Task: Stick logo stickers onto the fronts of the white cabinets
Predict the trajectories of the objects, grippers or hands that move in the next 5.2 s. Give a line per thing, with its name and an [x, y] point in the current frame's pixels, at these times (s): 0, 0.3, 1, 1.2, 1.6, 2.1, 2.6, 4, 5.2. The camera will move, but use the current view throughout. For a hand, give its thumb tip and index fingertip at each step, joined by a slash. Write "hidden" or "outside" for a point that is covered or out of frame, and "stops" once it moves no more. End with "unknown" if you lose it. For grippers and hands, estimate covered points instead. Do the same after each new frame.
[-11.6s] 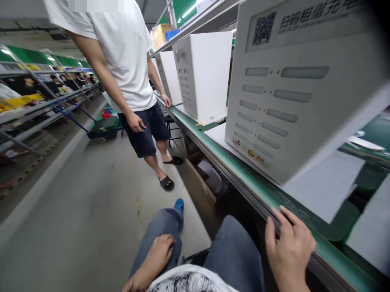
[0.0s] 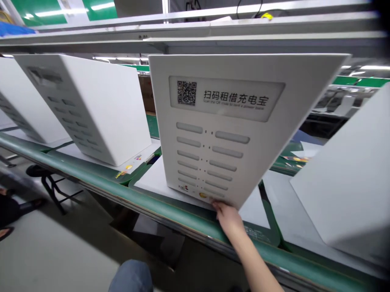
right hand: [216, 203]/[211, 205] [229, 216]/[227, 217] [188, 197]/[188, 200] [196, 198]/[195, 202] [182, 195]/[181, 197] [191, 194]/[191, 197] [175, 203]/[174, 191] [180, 211]/[176, 208] [183, 193]/[183, 200]

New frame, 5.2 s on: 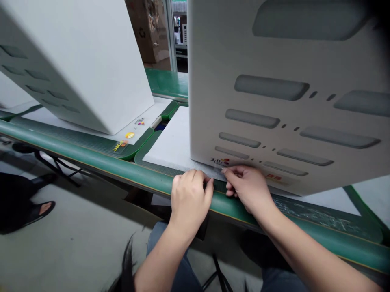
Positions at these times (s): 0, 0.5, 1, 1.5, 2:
clear plastic sticker film: [218, 172] [231, 178] [275, 207] [335, 273] outside
left hand: [210, 180]/[206, 185] [210, 181]/[207, 185] [235, 191]/[239, 179] [310, 245]/[325, 223] outside
right hand: [222, 169]/[222, 179] [238, 180]/[236, 188] [289, 218]/[287, 230] outside unknown

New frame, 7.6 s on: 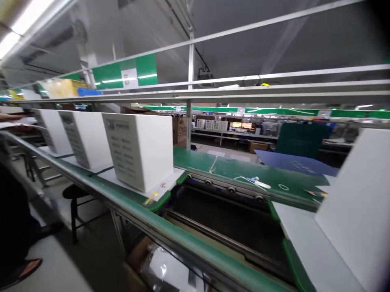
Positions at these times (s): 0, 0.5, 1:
green tray with white liner: [146, 193] [136, 182] [156, 194]
white slotted cabinet: [139, 151] [130, 150] [149, 153]

